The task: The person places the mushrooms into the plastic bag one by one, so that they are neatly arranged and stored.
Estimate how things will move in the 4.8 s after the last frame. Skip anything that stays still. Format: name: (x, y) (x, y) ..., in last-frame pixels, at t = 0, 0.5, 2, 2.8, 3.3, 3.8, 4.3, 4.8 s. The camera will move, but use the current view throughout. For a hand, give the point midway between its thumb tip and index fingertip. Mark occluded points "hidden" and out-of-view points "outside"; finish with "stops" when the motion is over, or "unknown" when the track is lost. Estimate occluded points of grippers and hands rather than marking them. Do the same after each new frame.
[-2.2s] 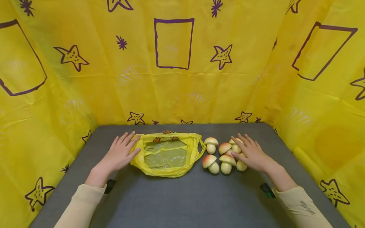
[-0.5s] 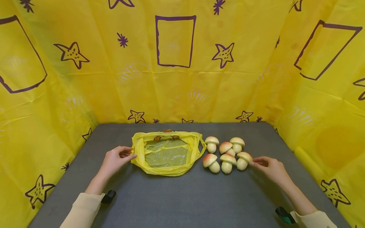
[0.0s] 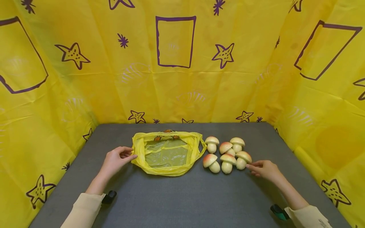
cream mushroom with reddish cap: (242, 160) (243, 160) (243, 159) (243, 159) (245, 159) (249, 156) (250, 150) (245, 144)
right hand: (249, 168) (245, 169) (244, 166) (244, 165) (245, 165) (248, 162) (250, 156) (244, 149)

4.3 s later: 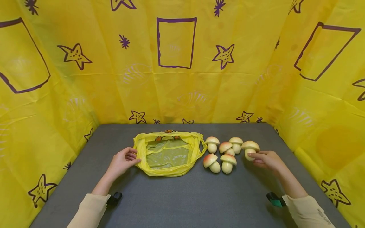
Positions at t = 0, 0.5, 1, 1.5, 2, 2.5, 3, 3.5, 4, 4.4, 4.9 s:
cream mushroom with reddish cap: (250, 150) (245, 144) (235, 141) (222, 139) (214, 139) (203, 139) (192, 138) (181, 139) (171, 139) (163, 140) (160, 141)
right hand: (250, 156) (245, 149) (234, 146) (222, 144) (214, 144) (204, 141) (191, 144) (180, 142) (170, 144) (162, 144) (157, 144)

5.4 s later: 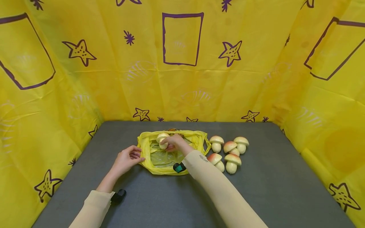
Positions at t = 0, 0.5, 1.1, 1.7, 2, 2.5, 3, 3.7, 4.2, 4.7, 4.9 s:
right hand: (161, 144) (160, 144) (160, 145) (160, 147) (160, 147) (161, 148) (167, 144) (175, 139) (182, 138) (195, 137) (201, 137)

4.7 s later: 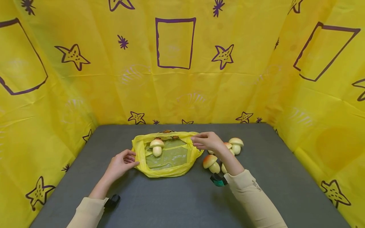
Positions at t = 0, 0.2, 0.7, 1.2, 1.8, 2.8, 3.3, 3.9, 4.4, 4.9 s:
right hand: (191, 139) (196, 139) (209, 137) (221, 137) (233, 138) (244, 146) (241, 150) (237, 149) stops

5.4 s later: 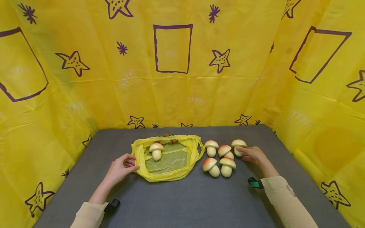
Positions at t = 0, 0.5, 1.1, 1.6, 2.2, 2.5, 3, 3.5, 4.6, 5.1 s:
cream mushroom with reddish cap: (239, 148) (242, 147) (243, 146) (240, 145) (232, 144) (227, 143) (220, 141) (209, 141) (192, 141) (185, 142)
right hand: (237, 152) (240, 151) (241, 150) (240, 148) (233, 147) (229, 146) (221, 143) (209, 143) (191, 143) (183, 145)

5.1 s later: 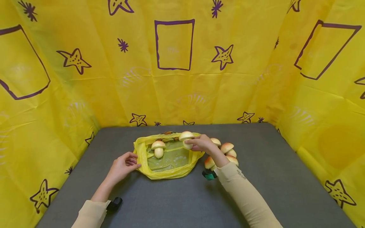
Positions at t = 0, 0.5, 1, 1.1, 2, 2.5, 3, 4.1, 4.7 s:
cream mushroom with reddish cap: (187, 140) (180, 140) (175, 141) (175, 141) (170, 146) stops
right hand: (185, 143) (178, 143) (174, 143) (173, 143) (170, 149) (169, 148) (170, 148) (172, 150) (180, 145)

